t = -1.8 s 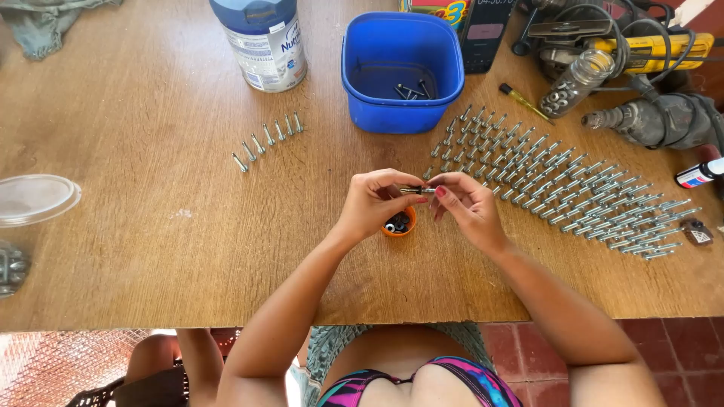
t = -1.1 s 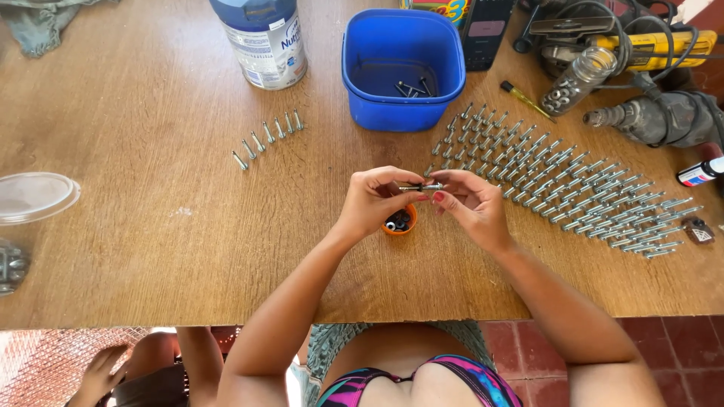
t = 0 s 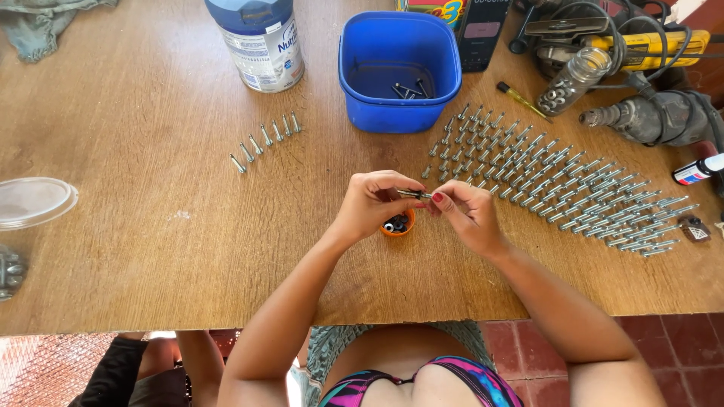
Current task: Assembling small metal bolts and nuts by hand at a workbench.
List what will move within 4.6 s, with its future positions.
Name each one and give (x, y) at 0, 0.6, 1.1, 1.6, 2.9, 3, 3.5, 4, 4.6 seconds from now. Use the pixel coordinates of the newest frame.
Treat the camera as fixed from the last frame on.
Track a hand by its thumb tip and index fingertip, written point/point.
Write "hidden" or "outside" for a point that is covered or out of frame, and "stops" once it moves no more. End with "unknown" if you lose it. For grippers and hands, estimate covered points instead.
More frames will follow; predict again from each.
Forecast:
silver bolt with black washer: (416, 194) (414, 189) (414, 190) (418, 196) (419, 176) (420, 180) (426, 187) stops
left hand: (425, 205)/(423, 190) (420, 199)/(417, 183) (420, 200)/(418, 185) (423, 206)/(422, 190) (420, 188)/(422, 170) (423, 188)/(425, 171) (426, 197)/(430, 185) stops
right hand: (431, 193)/(427, 206) (430, 195)/(429, 186) (430, 195)/(430, 187) (438, 187)/(426, 206) (438, 188)/(422, 188) (430, 195)/(412, 191) (430, 203)/(421, 199) (423, 212)/(428, 204) (421, 209)/(421, 201)

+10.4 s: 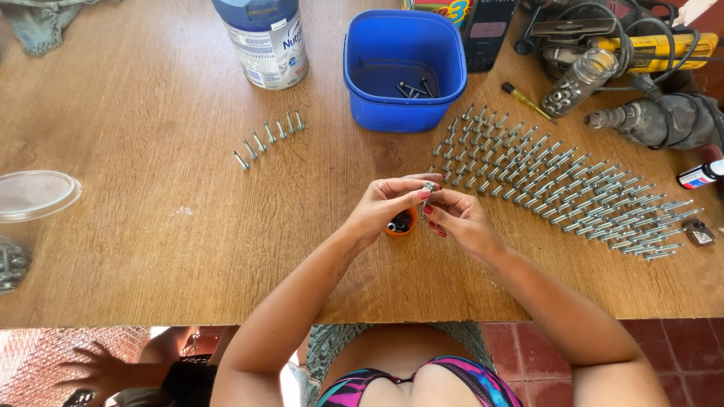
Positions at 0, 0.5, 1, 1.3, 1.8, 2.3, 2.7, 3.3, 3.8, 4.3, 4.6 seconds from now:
silver bolt with black washer: (427, 193) (429, 197) (425, 193) (427, 192) (426, 195) (427, 190) (440, 177) (454, 135) (412, 87) hidden hidden
left hand: (429, 194)/(437, 185) (432, 199)/(441, 189) (426, 192)/(435, 183) (430, 199)/(436, 181) (428, 198)/(432, 187) (430, 201)/(432, 181) (406, 222)/(412, 211) (408, 220)/(408, 223) (400, 219)/(403, 227) stops
right hand: (426, 209)/(419, 201) (418, 216)/(422, 210) (422, 210)/(416, 206) (422, 211)/(421, 205) (418, 216)/(419, 205) (422, 210)/(423, 201) (435, 193)/(438, 188) (452, 152)/(459, 145) (420, 77)/(413, 76) (301, 111)/(303, 98) (299, 118)/(297, 110)

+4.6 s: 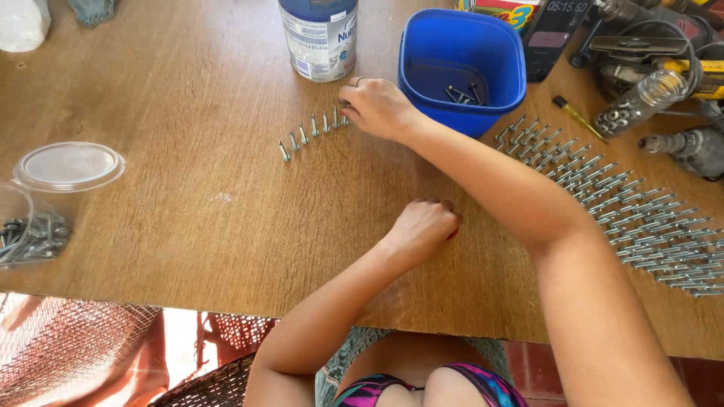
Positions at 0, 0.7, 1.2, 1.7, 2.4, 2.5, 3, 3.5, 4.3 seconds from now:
silver bolt: (345, 115) (438, 131) (480, 196) (475, 191) (483, 188) (484, 187) (494, 192) (489, 198) (487, 188)
small black washer: hidden hidden (466, 185) (467, 182) (470, 182) (471, 183) (475, 188) (480, 200) (470, 188)
left hand: (440, 228)/(442, 234) (460, 202)/(469, 201) (463, 188)/(469, 179) (468, 185)/(466, 171) (468, 191)/(472, 177) (470, 192)/(471, 176) (476, 198)/(476, 180) (483, 207)/(487, 190) (475, 199)/(474, 179)
right hand: (347, 113)/(345, 104) (453, 121)/(454, 100) (484, 192)/(487, 174) (476, 199)/(475, 187) (494, 191)/(490, 183) (497, 189)/(493, 181) (498, 194)/(502, 184) (500, 187)/(496, 182) (511, 185)/(503, 182)

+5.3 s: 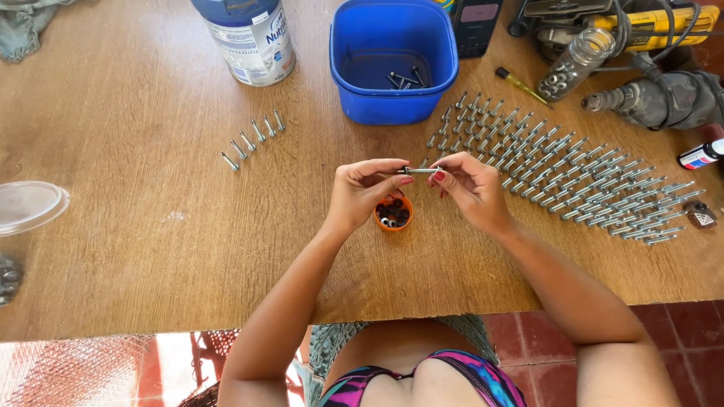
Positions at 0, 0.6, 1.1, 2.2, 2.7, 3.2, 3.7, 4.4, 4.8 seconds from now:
right hand: (436, 172)/(432, 167) (432, 175)/(434, 162) (437, 172)/(432, 179) (443, 171)/(439, 191) (431, 176)/(433, 168) (440, 173)/(436, 177) (436, 173)/(429, 173) (439, 179)/(436, 175) (447, 166)/(442, 201)

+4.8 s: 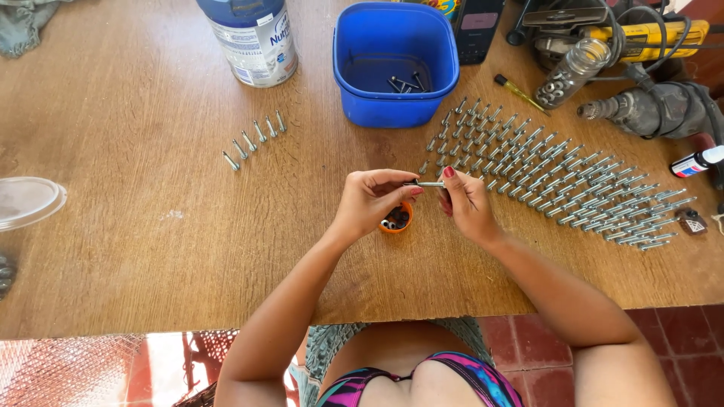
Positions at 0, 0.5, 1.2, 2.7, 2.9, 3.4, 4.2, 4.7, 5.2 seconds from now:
right hand: (449, 170)/(444, 204) (431, 184)/(432, 175) (438, 173)/(424, 192) (431, 187)/(432, 186) (431, 188)/(430, 197) (433, 174)/(456, 205) (434, 191)/(431, 187) (436, 178)/(435, 215) (430, 189)/(428, 190)

